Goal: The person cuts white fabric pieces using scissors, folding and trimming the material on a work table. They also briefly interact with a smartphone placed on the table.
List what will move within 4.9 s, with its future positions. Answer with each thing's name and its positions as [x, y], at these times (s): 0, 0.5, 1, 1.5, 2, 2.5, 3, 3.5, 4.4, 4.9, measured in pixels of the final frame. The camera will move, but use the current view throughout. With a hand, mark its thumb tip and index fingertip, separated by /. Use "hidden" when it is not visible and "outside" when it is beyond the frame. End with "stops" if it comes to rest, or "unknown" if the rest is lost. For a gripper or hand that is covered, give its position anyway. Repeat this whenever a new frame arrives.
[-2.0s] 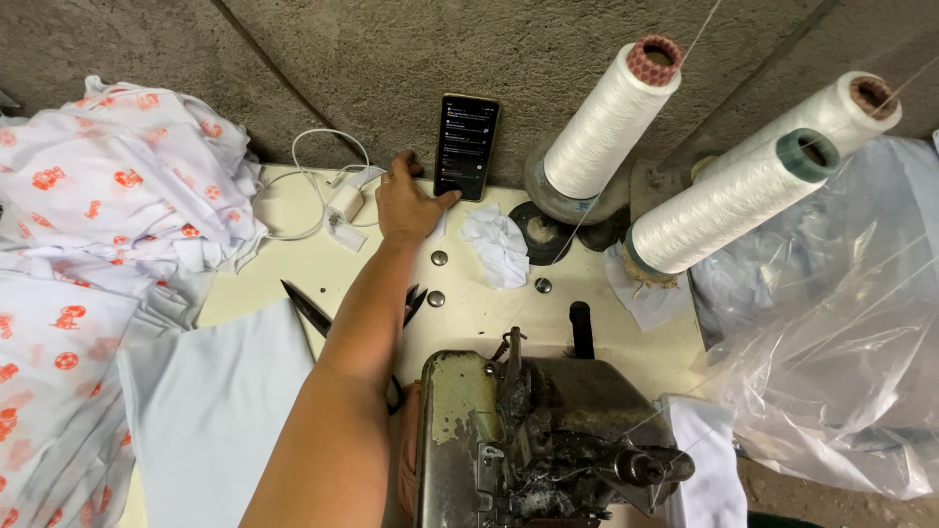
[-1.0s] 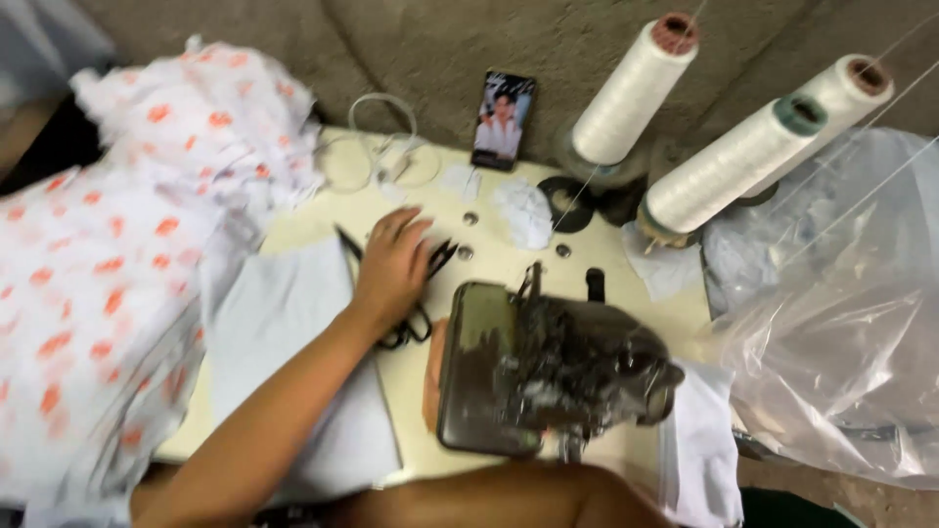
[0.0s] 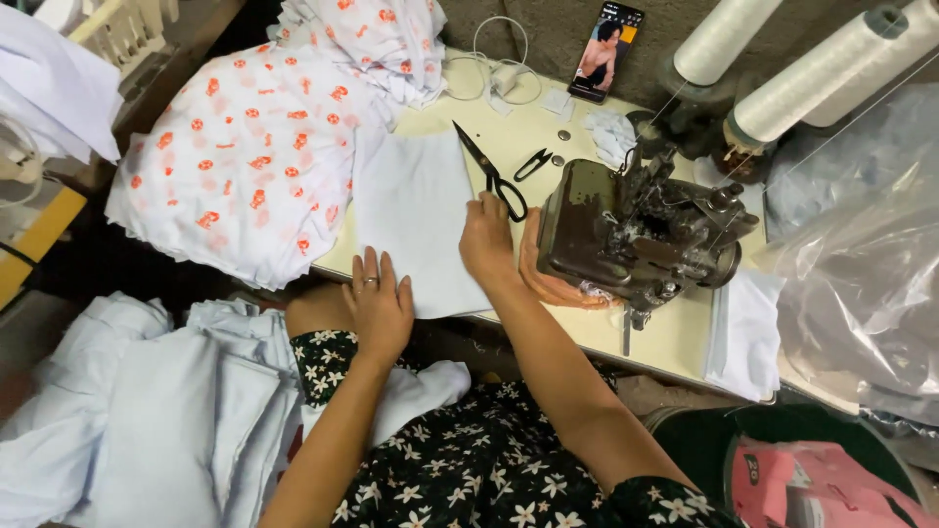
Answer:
large black scissors: [490, 173] [492, 177] [503, 180] [522, 352] [522, 373] [500, 349] [503, 338] [505, 331] [504, 335] [507, 342]
left hand: [406, 280]/[386, 255] [409, 281]/[387, 256] [457, 318]/[457, 284] [455, 287]/[450, 285] [450, 281]/[449, 284] [450, 280]/[450, 278] [387, 287]/[375, 289] [388, 307]/[361, 308] [444, 319]/[471, 264] [457, 324]/[476, 279]
right hand: [473, 219]/[470, 209] [494, 210]/[498, 201] [495, 219]/[498, 223] [564, 380]/[529, 415] [568, 390]/[523, 433] [538, 361]/[494, 400] [548, 355]/[497, 386] [549, 350]/[497, 380] [538, 351]/[502, 383] [546, 357]/[501, 388]

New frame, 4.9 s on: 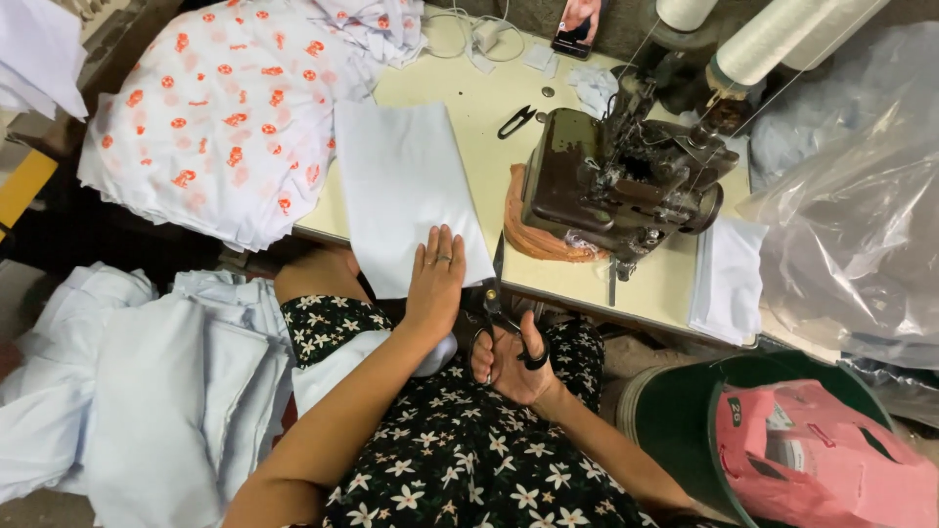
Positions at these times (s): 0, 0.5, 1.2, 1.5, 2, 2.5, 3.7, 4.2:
large black scissors: [491, 298] [495, 308] [507, 300] [505, 299] [490, 292] [486, 280] [465, 278] [462, 265]
folded white fabric stack: [411, 198] [415, 212] [424, 236] [424, 244] [418, 242] [423, 234] [397, 234] hidden
left hand: [442, 284]/[459, 237] [448, 299]/[462, 255] [454, 326]/[471, 280] [453, 333]/[468, 287] [465, 277]/[450, 219] [380, 208]/[347, 208] [442, 210]/[417, 186] unknown
right hand: [530, 309]/[487, 343] [523, 313]/[491, 346] [520, 301]/[484, 334] [515, 305]/[487, 336] [510, 306]/[486, 337] [511, 298]/[478, 328] [488, 300]/[467, 330] [494, 277]/[455, 308]

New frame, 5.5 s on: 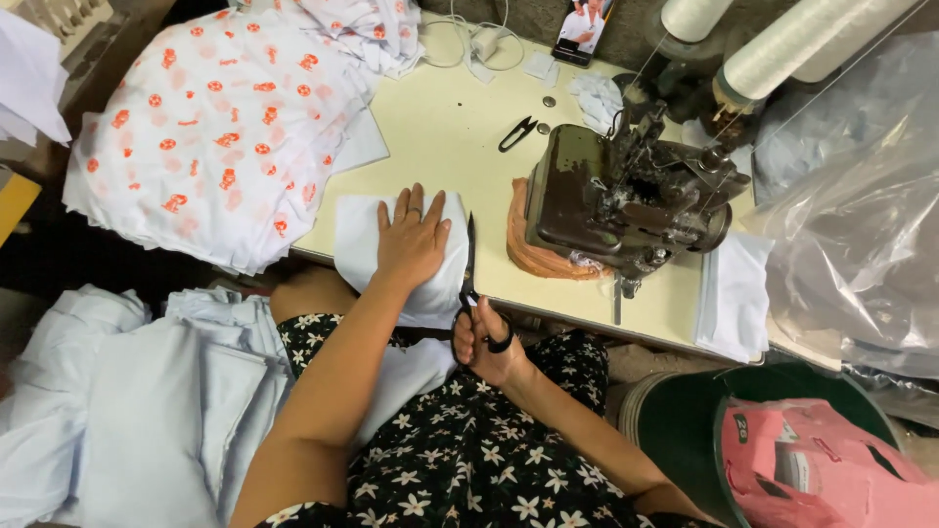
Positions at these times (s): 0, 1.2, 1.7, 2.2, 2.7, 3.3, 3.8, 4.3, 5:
large black scissors: [468, 286] [468, 266] [463, 170] [460, 154] stops
folded white fabric stack: [401, 260] [402, 268] [417, 275] [403, 200] [394, 203] [396, 207] [395, 202] [388, 177] [388, 177]
white fabric piece: hidden hidden hidden hidden hidden hidden hidden [401, 227] [388, 210]
left hand: [447, 221]/[442, 197] [449, 254]/[441, 222] [431, 255]/[417, 233] [427, 116]/[405, 75] [332, 259]/[293, 262] [352, 285]/[337, 288] [351, 242]/[343, 233] [365, 234]/[361, 210] [385, 273]/[386, 251]
right hand: [490, 297]/[466, 325] [484, 272]/[469, 305] [459, 205]/[474, 200] [481, 217]/[505, 178] [465, 314]/[466, 284] [455, 305]/[445, 281] [429, 315]/[446, 261] [456, 272]/[447, 260] [443, 254]/[432, 245]

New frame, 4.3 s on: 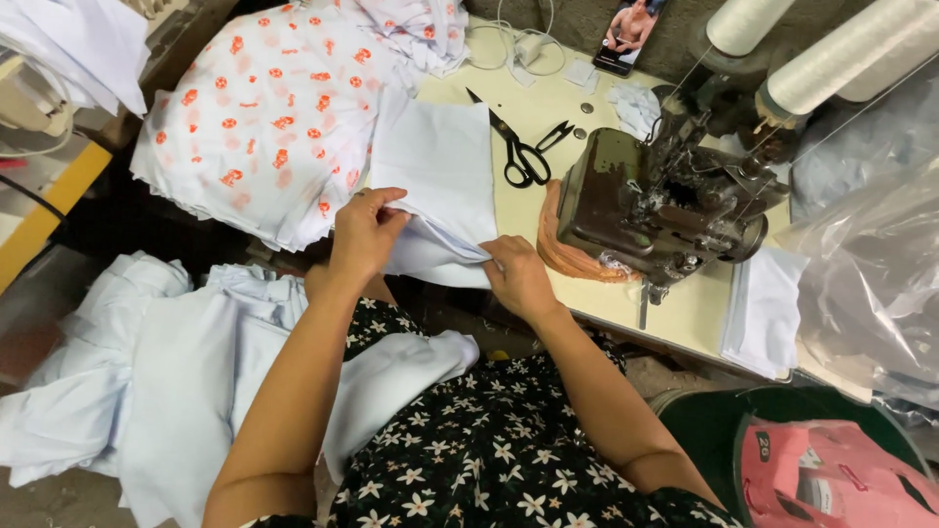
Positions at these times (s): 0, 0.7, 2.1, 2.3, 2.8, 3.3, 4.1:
white fabric piece: [437, 213] [429, 193] [434, 122] [446, 278] [442, 249] [447, 247] [461, 246]
left hand: [403, 216]/[402, 193] [417, 257]/[421, 235] [342, 158]/[342, 133] [390, 330]/[380, 318] [396, 219]/[384, 211] [406, 211]/[390, 189] [447, 225]/[442, 213]
right hand: [486, 261]/[478, 249] [481, 235]/[471, 226] [557, 139]/[535, 126] [536, 306]/[521, 300] [487, 216]/[512, 187] [496, 217]/[521, 196] [489, 315]/[498, 290]

